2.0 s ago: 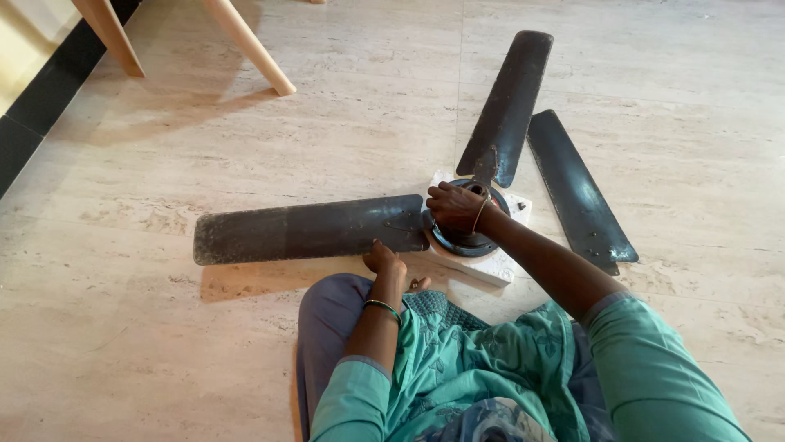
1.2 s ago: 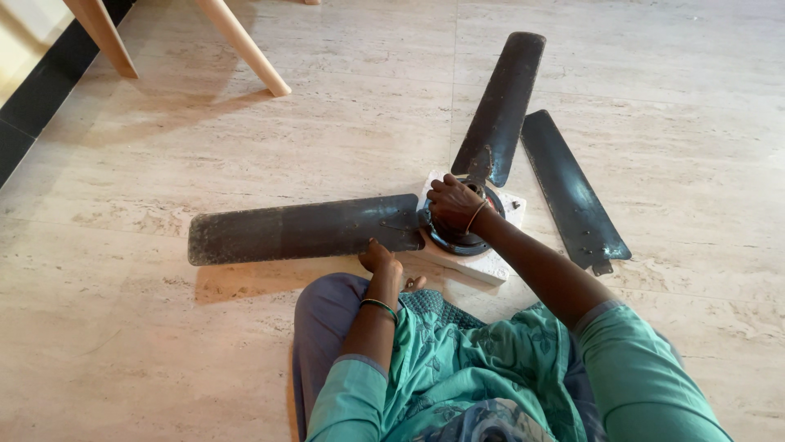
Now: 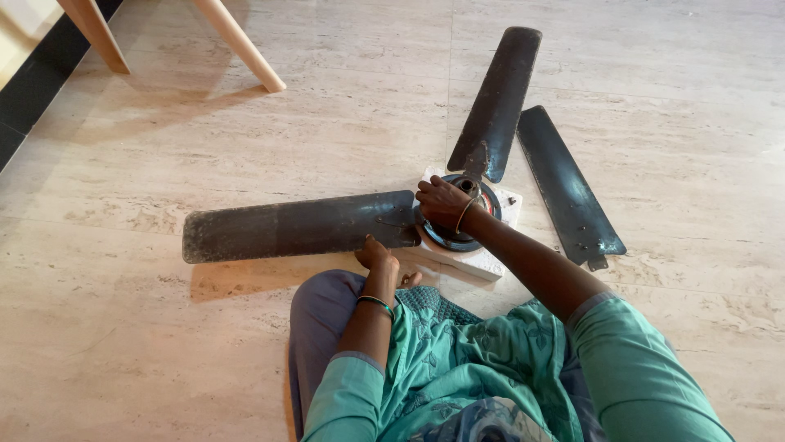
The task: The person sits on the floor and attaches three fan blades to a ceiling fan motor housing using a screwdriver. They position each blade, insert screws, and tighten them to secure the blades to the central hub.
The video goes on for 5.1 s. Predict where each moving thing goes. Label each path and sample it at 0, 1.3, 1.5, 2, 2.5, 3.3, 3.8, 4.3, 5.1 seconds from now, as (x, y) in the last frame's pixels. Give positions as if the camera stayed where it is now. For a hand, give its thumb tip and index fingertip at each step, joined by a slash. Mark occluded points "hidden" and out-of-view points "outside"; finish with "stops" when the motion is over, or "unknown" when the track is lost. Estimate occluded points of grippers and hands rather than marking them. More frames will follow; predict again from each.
dark ceiling fan motor with two blades: (461, 215) (461, 215) (461, 215) (461, 215) (466, 208) (466, 208) (461, 205) (456, 200) (460, 187)
green-handled screwdriver: hidden hidden (456, 248) (591, 233) (523, 253) (503, 264) (494, 269) (478, 275) (479, 264)
white foam block: (476, 253) (476, 253) (476, 253) (476, 253) (476, 253) (481, 253) (474, 250) (470, 243) (468, 228)
left hand: (367, 235)/(364, 240) (368, 233)/(365, 240) (369, 232)/(362, 239) (373, 232)/(361, 237) (405, 234)/(414, 242) (400, 235)/(406, 242) (390, 229)/(398, 236) (387, 221)/(396, 223) (408, 203)/(400, 202)
right hand: (430, 211)/(440, 212) (425, 215)/(432, 214) (460, 252)/(460, 247) (591, 239)/(591, 240) (512, 256)/(514, 261) (496, 271)/(502, 256) (489, 278)/(491, 263) (475, 282)/(478, 264) (472, 272)/(472, 261)

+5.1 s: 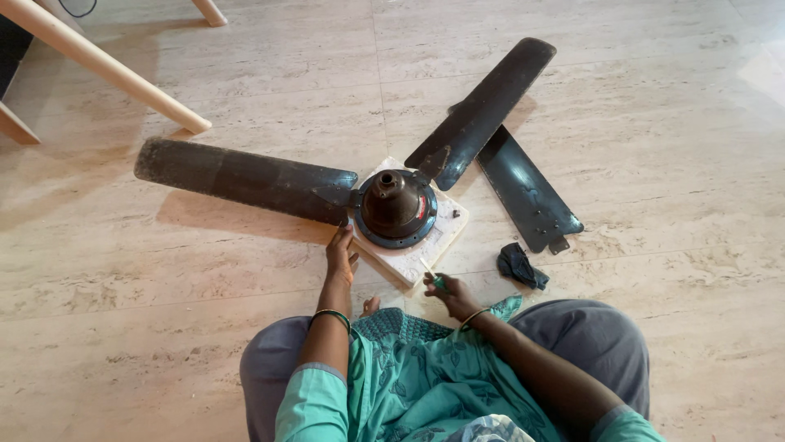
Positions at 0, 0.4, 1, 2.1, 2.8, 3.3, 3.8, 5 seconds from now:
dark fan blade: (521, 182) (521, 182) (522, 181) (521, 184) (518, 180) (512, 181) (514, 180) (628, 98)
green-handled screwdriver: (434, 276) (586, 225) (570, 218) (616, 224) (600, 216) (596, 218) (586, 217) (685, 237)
left hand: (349, 228)/(345, 226) (391, 254)/(349, 235) (425, 280)/(372, 249) (403, 276)/(363, 236) (402, 274)/(360, 236) (400, 274)/(358, 236) (400, 275)/(358, 236) (405, 263)/(363, 244)
right hand: (427, 287)/(428, 273) (567, 226)/(573, 229) (557, 223)/(556, 225) (591, 230)/(592, 228) (576, 214)/(577, 219) (576, 214)/(567, 224) (569, 213)/(568, 224) (688, 218)/(666, 210)

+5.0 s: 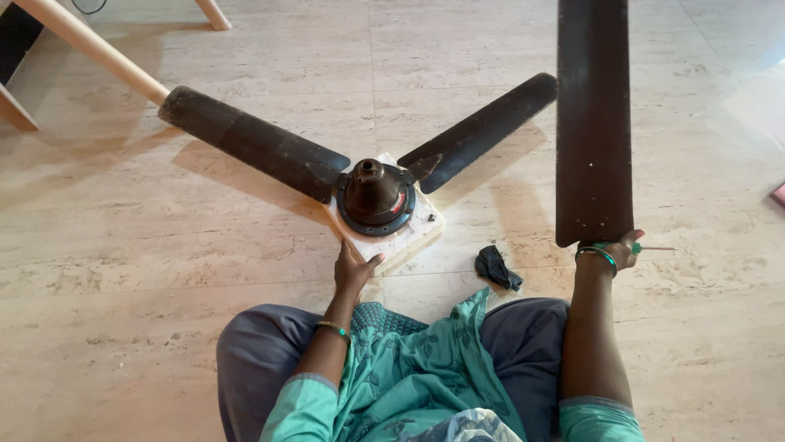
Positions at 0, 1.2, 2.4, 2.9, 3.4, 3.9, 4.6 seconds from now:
dark ceiling fan motor with two blades: (374, 194) (378, 191) (377, 172) (397, 165) (400, 180) stops
dark fan blade: (594, 117) (504, 135) (468, 148) (453, 149) (426, 164) (331, 280) (264, 267)
green-handled screwdriver: (643, 248) (590, 250) (571, 243) (559, 239) (551, 242) (470, 336) (528, 260)
white foam block: (390, 241) (391, 235) (387, 220) (403, 216) (407, 225) stops
left hand: (384, 258)/(345, 239) (385, 265)/(341, 220) (354, 250)/(338, 199) (372, 247)/(361, 192) (389, 246)/(360, 202) (311, 265)/(348, 265) (312, 249)/(313, 244)
right hand: (645, 230)/(628, 223) (589, 233)/(570, 234) (569, 229)/(553, 233) (557, 226)/(544, 231) (547, 228)/(536, 234) (444, 318)/(451, 306) (517, 247)/(516, 253)

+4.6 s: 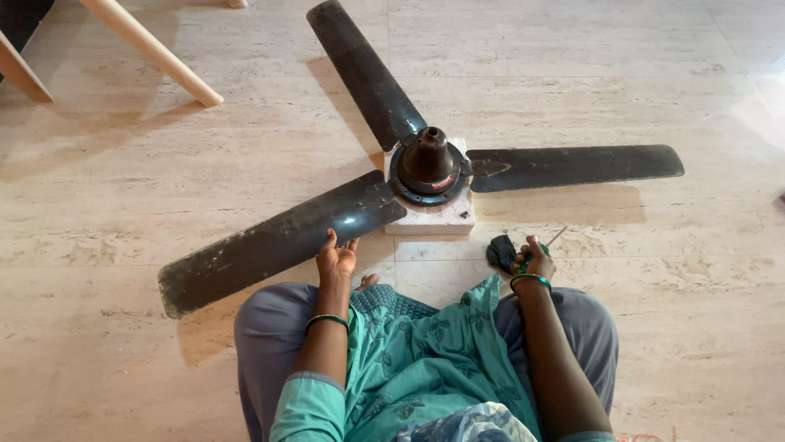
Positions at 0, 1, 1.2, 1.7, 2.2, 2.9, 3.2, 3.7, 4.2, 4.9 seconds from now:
dark ceiling fan motor with two blades: (429, 167) (429, 167) (429, 167) (420, 163) (411, 168) (404, 172) (398, 170) stops
dark fan blade: (282, 243) (305, 239) (308, 239) (280, 250) (236, 223) (233, 226) (233, 227) (240, 225) (249, 228) (251, 233)
green-handled screwdriver: (543, 248) (509, 191) (500, 220) (465, 234) (443, 241) (431, 249) (428, 252) (427, 252) (442, 244) (361, 220)
white foam block: (429, 212) (429, 212) (429, 212) (417, 208) (413, 214) (406, 219) (398, 214) stops
left hand: (330, 228)/(331, 223) (317, 232)/(325, 227) (314, 234)/(329, 223) (310, 231)/(319, 227) (305, 216)/(306, 217) (300, 219)/(296, 220) (299, 220)/(296, 221) (306, 220)/(299, 221) (306, 223)/(296, 223) (309, 225)/(301, 228)
right hand: (533, 235)/(532, 241) (496, 186)/(497, 190) (484, 219)/(488, 214) (452, 235)/(459, 227) (431, 244)/(436, 238) (418, 255)/(421, 242) (415, 259)/(420, 241) (415, 259)/(418, 240) (430, 244)/(428, 234) (373, 228)/(375, 219)

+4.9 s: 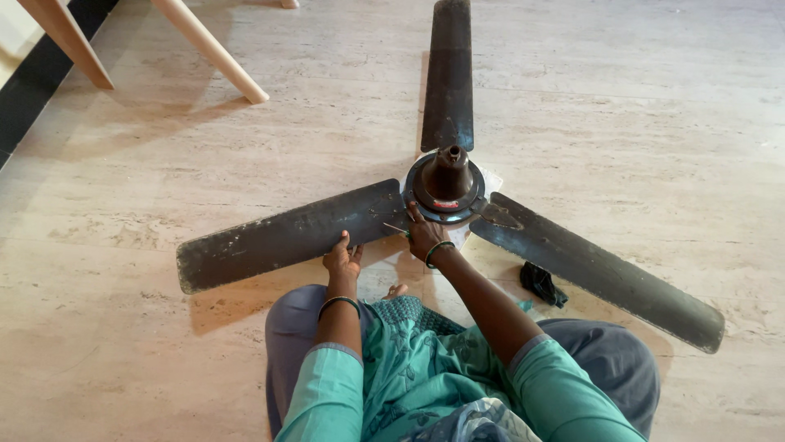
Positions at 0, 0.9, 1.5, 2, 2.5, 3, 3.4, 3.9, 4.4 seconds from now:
green-handled screwdriver: (401, 231) (397, 230) (478, 262) (482, 261) (469, 260) stops
right hand: (413, 240)/(415, 230) (409, 241)/(410, 232) (470, 270)/(476, 268) (479, 269)/(486, 256) (470, 269)/(473, 256) stops

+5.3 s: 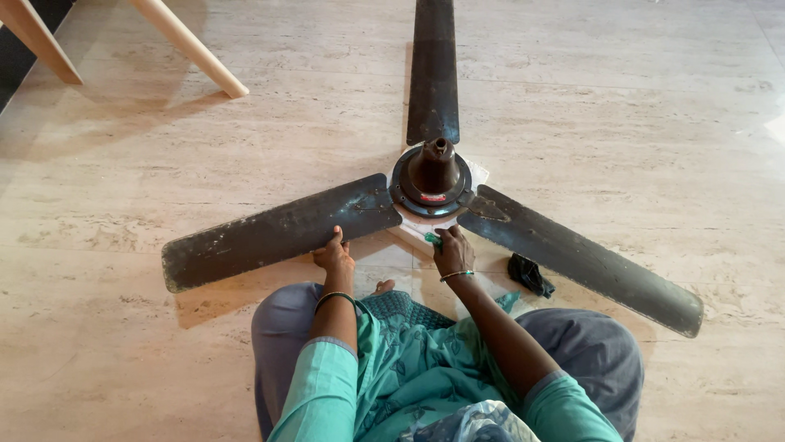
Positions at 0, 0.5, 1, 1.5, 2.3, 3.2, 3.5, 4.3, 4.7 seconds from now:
dark fan blade: (282, 232) (283, 232) (282, 232) (280, 236) (284, 234) (286, 233) (289, 232) (300, 234) (300, 235)
green-handled screwdriver: (428, 237) (422, 238) (431, 243) (458, 263) (457, 259) (451, 257) (421, 198) (396, 183) (398, 181)
right hand: (435, 241)/(437, 236) (440, 243)/(437, 239) (444, 253)/(440, 244) (454, 272)/(452, 265) (453, 270)/(450, 268) (445, 266)/(448, 262) (432, 209)/(430, 199) (408, 183)/(408, 180) (407, 182)/(407, 176)

